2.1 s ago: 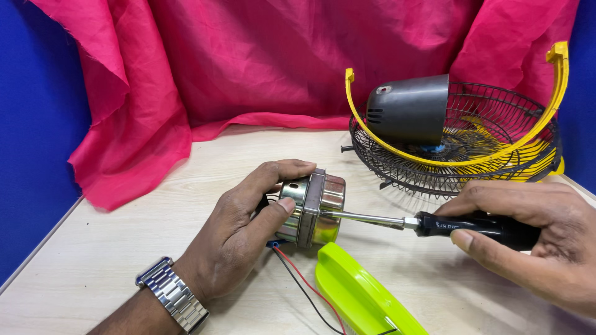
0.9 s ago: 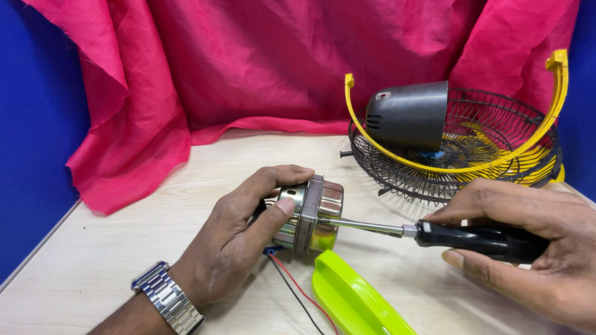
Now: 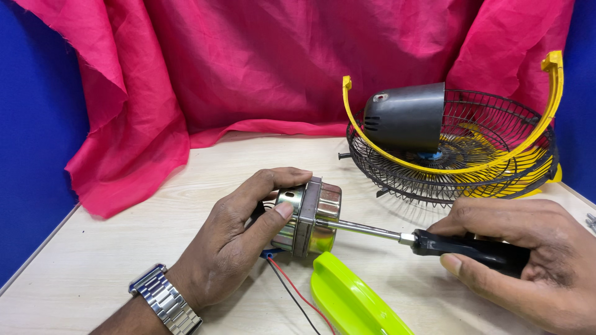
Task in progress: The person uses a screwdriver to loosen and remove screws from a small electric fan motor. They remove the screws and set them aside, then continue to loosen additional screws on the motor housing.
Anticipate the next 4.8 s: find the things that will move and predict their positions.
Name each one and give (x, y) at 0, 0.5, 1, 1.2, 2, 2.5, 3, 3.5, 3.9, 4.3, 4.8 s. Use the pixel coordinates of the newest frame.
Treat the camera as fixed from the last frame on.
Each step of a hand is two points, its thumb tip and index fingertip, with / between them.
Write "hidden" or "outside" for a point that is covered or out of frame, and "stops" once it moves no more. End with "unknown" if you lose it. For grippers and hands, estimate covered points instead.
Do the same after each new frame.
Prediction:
black-handled screwdriver: (426, 243) (425, 237) (424, 238) (426, 239) (426, 244) (425, 247) (425, 244) (423, 251) (422, 251) (428, 255) (447, 245)
left hand: (287, 206)/(307, 181) (281, 204)/(305, 183) (281, 203)/(305, 181) (277, 205)/(311, 178) (280, 199)/(314, 184) (282, 199)/(312, 184) (278, 202)/(308, 184) (283, 238)/(286, 167) (291, 230)/(290, 201) (288, 233)/(286, 213) (285, 225)/(286, 214)
right hand: (457, 260)/(439, 241) (457, 260)/(439, 236) (455, 259)/(443, 234) (453, 264)/(444, 238) (450, 273)/(449, 237) (462, 264)/(444, 248) (459, 270)/(450, 241) (444, 276)/(436, 257) (446, 278)/(434, 259) (450, 282)/(447, 265) (467, 267)/(464, 256)

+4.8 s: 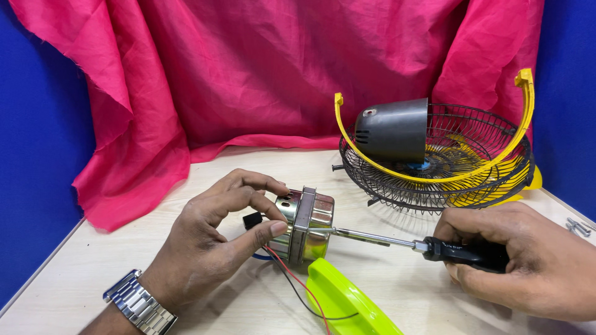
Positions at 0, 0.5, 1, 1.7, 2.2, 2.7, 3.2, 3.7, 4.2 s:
black-handled screwdriver: (436, 249) (447, 235) (448, 227) (462, 238) (455, 244) (454, 243) (453, 246) (448, 227) (428, 257)
metal fan motor with wires: (302, 227) (306, 207) stops
long silver screw: hidden (346, 214) (354, 201) (360, 210) (360, 225) (358, 225) (351, 214) (310, 183) (363, 241)
left hand: (279, 232)/(281, 221) (275, 195)/(282, 186) (317, 221)/(324, 211) (352, 247)/(352, 234) (345, 239)/(348, 227) (349, 243)/(349, 231) (334, 238)/(337, 227) (292, 201)/(299, 195) (347, 254)/(344, 248)
right hand: (454, 271)/(452, 260) (471, 265)/(472, 254) (467, 259)/(465, 241) (480, 268)/(471, 245) (472, 273)/(464, 253) (474, 274)/(466, 254) (471, 276)/(465, 256) (457, 252)/(463, 241) (429, 278)/(452, 260)

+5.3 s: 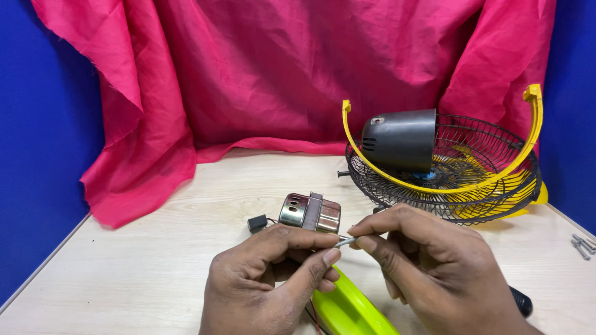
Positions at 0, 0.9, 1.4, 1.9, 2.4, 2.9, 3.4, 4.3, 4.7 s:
long silver screw: (346, 242) (345, 245) (345, 243) (344, 245) (343, 250) (344, 248) (344, 253) (343, 255) (348, 259)
left hand: (331, 256)/(335, 240) (331, 255)/(331, 245) (326, 259)/(330, 236) (326, 256)/(330, 237) (331, 259)/(334, 245) (336, 258)/(335, 227) (330, 248)/(330, 229) (336, 264)/(333, 253) (337, 262)/(332, 262)
right hand: (368, 248)/(358, 234) (377, 250)/(364, 232) (364, 249)/(357, 239) (363, 255)/(361, 241) (364, 253)/(360, 259) (364, 251)/(367, 261) (362, 259)/(362, 261) stops

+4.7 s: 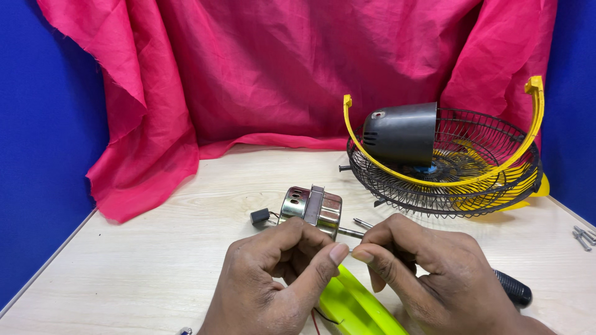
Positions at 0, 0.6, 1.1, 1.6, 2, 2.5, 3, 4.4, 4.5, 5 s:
long silver screw: (351, 252) (358, 238) (358, 240) (354, 244) (357, 242) (355, 247) (352, 248) (352, 246) (350, 248) (349, 252)
small silver nut: (344, 243) (351, 237) (350, 239) (348, 243) (352, 241) (352, 246) (351, 249) (356, 246) (354, 247) (354, 251)
left hand: (340, 255)/(335, 255) (341, 262)/(332, 242) (341, 262)/(336, 245) (342, 263)/(337, 244) (345, 270)/(342, 243) (347, 273)/(344, 245) (345, 277)/(344, 242) (344, 271)/(341, 239) stops
right hand: (367, 256)/(367, 252) (376, 247)/(374, 246) (376, 248)/(375, 248) (375, 250)/(372, 252) (377, 248)/(374, 247) (374, 252)/(373, 251) (373, 255)/(372, 253) stops

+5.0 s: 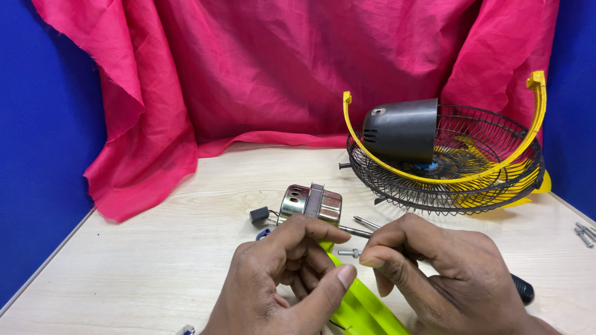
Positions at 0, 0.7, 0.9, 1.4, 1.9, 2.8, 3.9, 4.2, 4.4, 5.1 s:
black-handled screwdriver: (522, 290) (522, 290) (522, 290) (522, 290) (522, 290) (522, 290) (425, 247) (422, 251) (421, 251) (409, 250)
metal fan motor with wires: (311, 206) (311, 206) (311, 206) (311, 206) (311, 206) (313, 221) (291, 215) (292, 212) (288, 209) (284, 210)
long silver screw: (350, 253) (351, 253) (351, 253) (460, 168) (547, 223) hidden (543, 231) stops
small silver nut: (356, 253) (358, 254) (359, 254) hidden hidden hidden (542, 230) stops
left hand: (345, 271)/(343, 243) (345, 266)/(341, 254) (344, 278)/(343, 252) (331, 261)/(331, 244) (316, 241)/(317, 229) (291, 227)/(290, 185) (252, 176)/(260, 200) (256, 209)/(260, 190) (251, 209)/(254, 191) (241, 198)/(245, 182)
right hand: (373, 258)/(373, 252) (371, 267)/(371, 261) (373, 258)/(371, 253) (491, 176)/(483, 173) (544, 228)/(564, 231) (445, 278)/(446, 236) (435, 262)/(419, 230) (428, 263)/(414, 232) (424, 265)/(409, 233) (415, 264)/(398, 227)

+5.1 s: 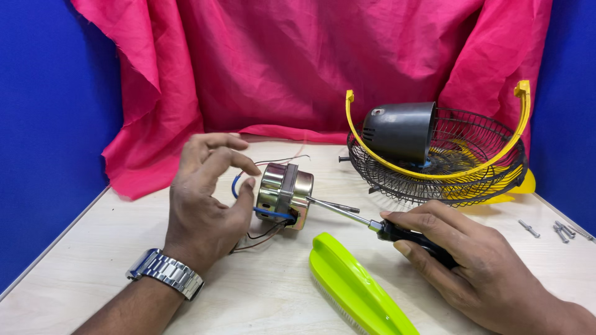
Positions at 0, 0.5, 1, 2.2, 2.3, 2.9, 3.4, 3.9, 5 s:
black-handled screwdriver: (393, 233) (380, 213) (377, 244) (373, 219) stops
left hand: (248, 184)/(251, 170) (274, 186)/(276, 135) (278, 187)/(289, 152) (279, 191)/(290, 162) (277, 187)/(289, 161) stops
right hand: (403, 253)/(390, 219) (385, 226)/(376, 200) (382, 235)/(373, 210) (385, 232)/(378, 205) (385, 232)/(376, 204) (385, 233)/(376, 206) (388, 233)/(379, 206) (384, 236)/(376, 206) (385, 237)/(375, 209)

